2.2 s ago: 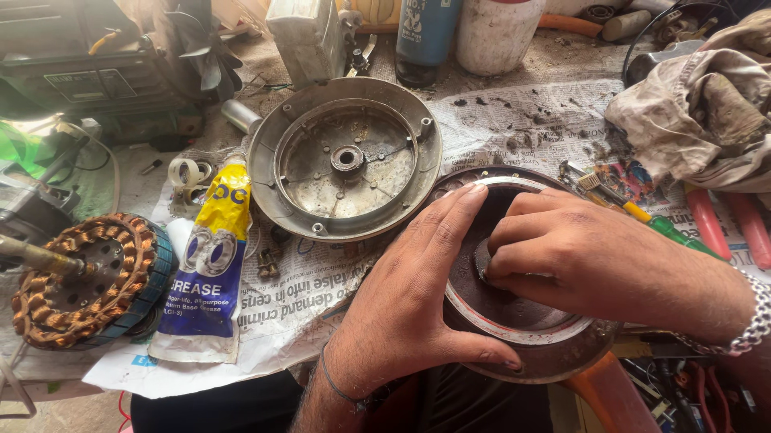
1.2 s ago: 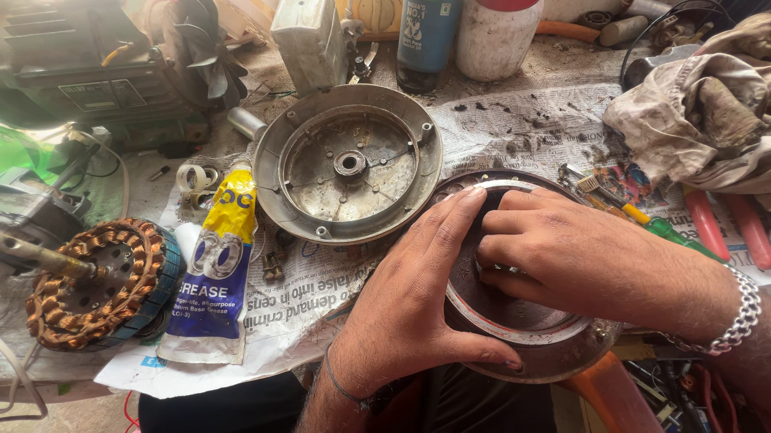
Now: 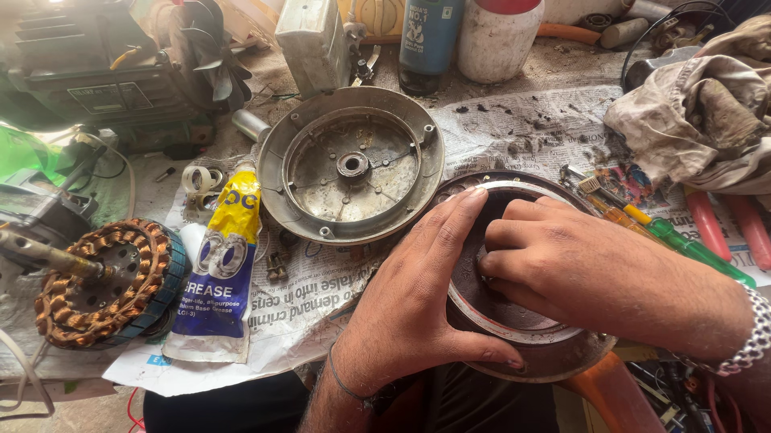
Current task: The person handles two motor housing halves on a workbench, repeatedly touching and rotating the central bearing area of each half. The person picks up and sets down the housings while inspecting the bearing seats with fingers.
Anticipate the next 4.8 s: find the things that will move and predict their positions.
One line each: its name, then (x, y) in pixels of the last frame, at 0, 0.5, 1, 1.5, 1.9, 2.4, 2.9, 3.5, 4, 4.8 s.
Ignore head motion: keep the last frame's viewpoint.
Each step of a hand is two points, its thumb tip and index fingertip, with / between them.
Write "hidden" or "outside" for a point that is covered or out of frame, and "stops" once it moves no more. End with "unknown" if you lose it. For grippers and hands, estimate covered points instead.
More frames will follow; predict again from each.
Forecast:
left hand: (515, 370)/(478, 192) (515, 371)/(476, 193) (513, 373)/(476, 194) (517, 371)/(476, 197) (515, 370)/(476, 190) (525, 375)/(478, 192) (519, 371)/(478, 194) (509, 359)/(467, 195) stops
right hand: (524, 302)/(503, 286) (517, 304)/(501, 279) (519, 302)/(497, 279) (523, 305)/(498, 276) (524, 300)/(495, 271) (521, 296)/(509, 273) (515, 295)/(500, 275) (510, 284)/(490, 267) (507, 297)/(485, 273) (512, 300)/(485, 273)

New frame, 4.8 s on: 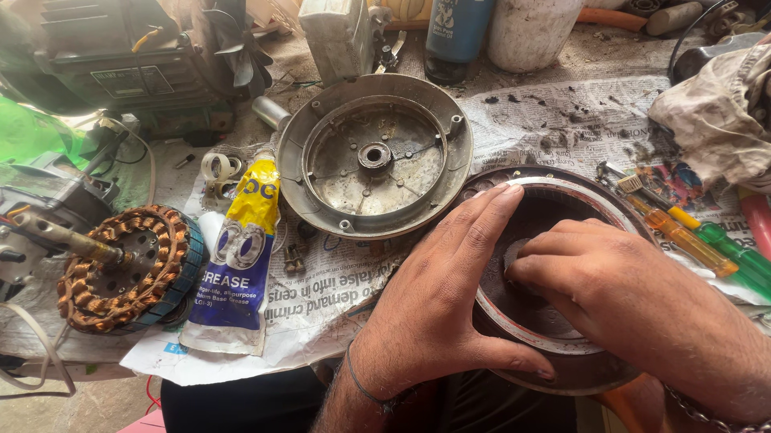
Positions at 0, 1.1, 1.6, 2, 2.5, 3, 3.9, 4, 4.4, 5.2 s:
dark round bearing cover: (525, 262) (524, 262) (526, 261) (523, 262) (529, 263) (537, 263) (548, 267) (553, 268) (549, 267) (541, 268)
left hand: (549, 382)/(503, 194) (546, 382)/(504, 195) (548, 378)/(505, 194) (546, 380)/(502, 195) (550, 378)/(507, 193) (554, 384)/(512, 194) (562, 387)/(524, 196) (570, 388)/(531, 195) (564, 382)/(530, 193) (558, 382)/(514, 199)
right hand: (548, 307)/(519, 276) (535, 304)/(518, 282) (553, 298)/(520, 269) (542, 301)/(515, 273) (535, 296)/(525, 277) (536, 294)/(518, 269) (543, 295)/(529, 274) (545, 298)/(528, 275) (537, 299)/(524, 274) (547, 312)/(544, 241)

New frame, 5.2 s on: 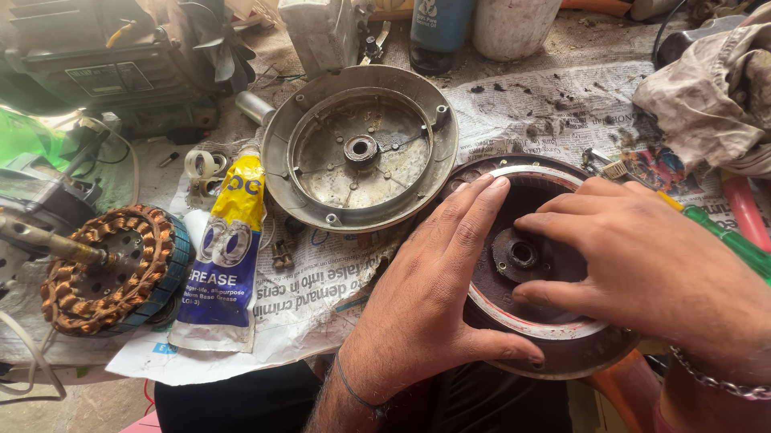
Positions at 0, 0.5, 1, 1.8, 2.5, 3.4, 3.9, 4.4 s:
dark round bearing cover: (520, 255) (555, 217) (529, 244) (523, 251) (531, 248) (522, 250) stops
right hand: (530, 299)/(527, 228) (568, 257)/(561, 181) (556, 278)/(521, 211) (556, 282)/(514, 224) (569, 280)/(549, 257) (542, 289)/(523, 226) (559, 268)/(537, 235) (548, 288)/(535, 275)

